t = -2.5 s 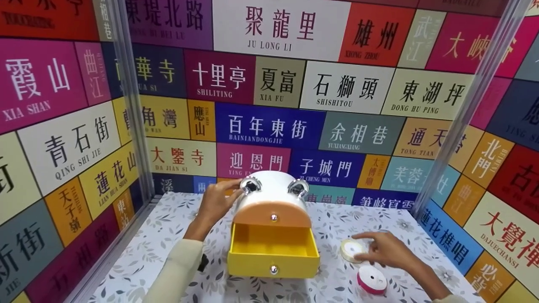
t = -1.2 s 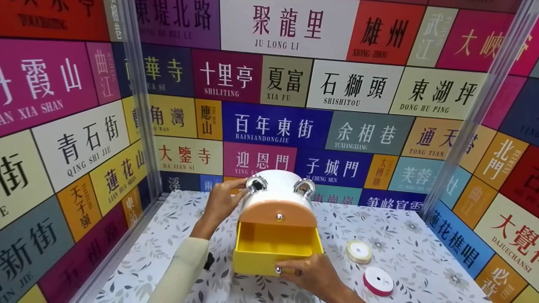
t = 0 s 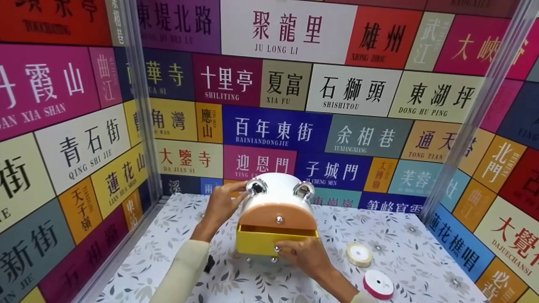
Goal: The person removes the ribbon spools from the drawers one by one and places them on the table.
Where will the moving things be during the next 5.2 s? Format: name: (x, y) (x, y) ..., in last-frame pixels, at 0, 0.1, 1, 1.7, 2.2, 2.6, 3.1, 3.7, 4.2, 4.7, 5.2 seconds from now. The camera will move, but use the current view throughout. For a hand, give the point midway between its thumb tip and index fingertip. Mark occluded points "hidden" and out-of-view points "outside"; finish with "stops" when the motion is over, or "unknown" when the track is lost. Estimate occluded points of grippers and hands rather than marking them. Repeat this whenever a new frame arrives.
gray-green drawer: (266, 258) (266, 258) (266, 258) (266, 258) (266, 256) (266, 255) (267, 257) (270, 266) (272, 273) (272, 277) (272, 278)
right hand: (282, 245) (281, 244) (282, 238) (279, 257) (279, 257) (279, 256) (279, 259) (278, 272) (279, 283) (279, 286) (279, 282)

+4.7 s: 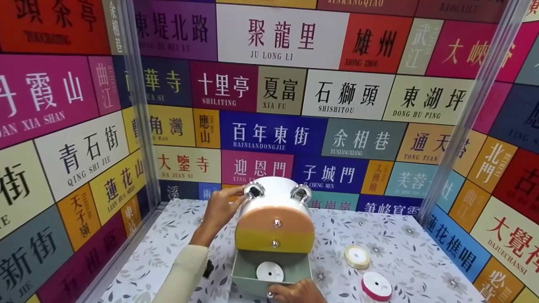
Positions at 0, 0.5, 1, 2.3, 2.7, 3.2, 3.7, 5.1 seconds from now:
green ribbon spool: (269, 273) (269, 273) (269, 273) (268, 272) (269, 271) (268, 266) (276, 268) (341, 272)
right hand: (277, 289) (277, 285) (280, 261) (275, 271) (277, 273) (277, 266) (285, 270) (349, 271)

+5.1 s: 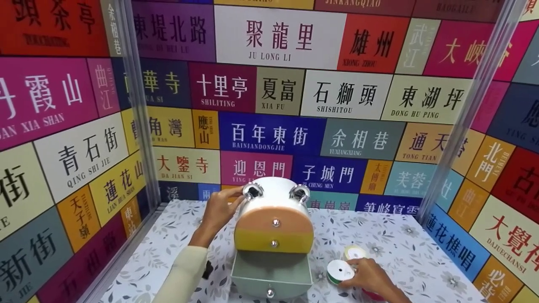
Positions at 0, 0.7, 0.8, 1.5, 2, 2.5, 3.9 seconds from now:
gray-green drawer: (271, 279) (271, 279) (271, 279) (271, 279) (271, 279) (270, 277) (267, 263)
right hand: (348, 270) (347, 273) (346, 271) (299, 269) (276, 292) (276, 289) (274, 263)

